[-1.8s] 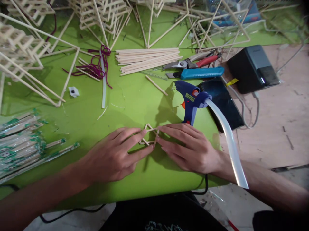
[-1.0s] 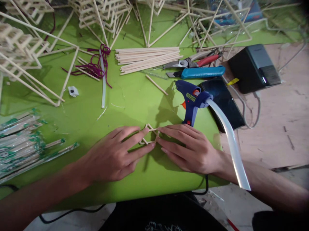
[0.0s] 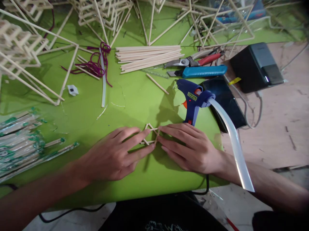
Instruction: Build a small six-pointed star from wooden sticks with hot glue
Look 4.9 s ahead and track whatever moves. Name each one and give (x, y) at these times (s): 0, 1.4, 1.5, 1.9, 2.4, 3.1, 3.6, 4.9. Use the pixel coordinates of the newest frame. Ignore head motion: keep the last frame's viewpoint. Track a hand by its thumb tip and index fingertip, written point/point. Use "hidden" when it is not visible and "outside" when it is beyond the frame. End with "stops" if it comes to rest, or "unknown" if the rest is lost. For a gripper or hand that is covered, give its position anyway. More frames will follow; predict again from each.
left hand: (137, 157)/(154, 146) (137, 154)/(155, 144) (137, 154)/(155, 144) (139, 158)/(156, 144) (146, 162)/(156, 144) (142, 158)/(156, 142) (141, 157)/(156, 143) (141, 156)/(157, 142)

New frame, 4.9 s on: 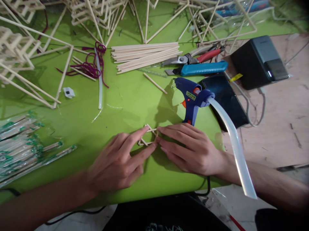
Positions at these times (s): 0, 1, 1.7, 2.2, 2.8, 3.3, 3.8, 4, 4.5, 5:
right hand: (165, 147)/(159, 142) (165, 147)/(159, 143) (171, 150)/(168, 145) (188, 139)/(200, 150) (191, 133)/(202, 145) (171, 151)/(158, 143) stops

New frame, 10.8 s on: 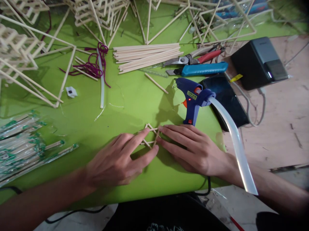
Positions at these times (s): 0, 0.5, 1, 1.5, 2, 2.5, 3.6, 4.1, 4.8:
left hand: (141, 158)/(157, 147) (142, 159)/(156, 148) (141, 159)/(156, 147) (139, 157)/(154, 152) (138, 157)/(152, 152) (140, 159)/(151, 151) (141, 158)/(157, 148) (138, 156)/(156, 149) (138, 156)/(154, 150)

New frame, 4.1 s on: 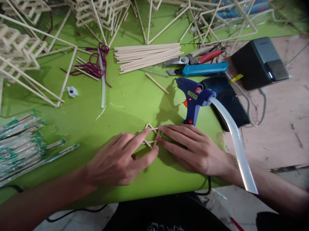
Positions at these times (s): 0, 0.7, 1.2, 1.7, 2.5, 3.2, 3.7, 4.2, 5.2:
blue hot glue gun: (195, 96) (195, 96) (195, 96) (195, 96) (195, 96) (197, 97) (238, 114) (215, 153) (213, 153)
left hand: (138, 156)/(156, 149) (139, 155)/(154, 149) (140, 157)/(157, 147) (142, 160)/(158, 144) (142, 158)/(154, 142) stops
right hand: (172, 150)/(160, 141) (172, 150)/(159, 140) (171, 150)/(159, 141) (171, 149)/(160, 141) (183, 149)/(179, 148) (185, 107)/(193, 105) (215, 126)/(207, 119) (196, 157)/(201, 143) (196, 153)/(205, 145)

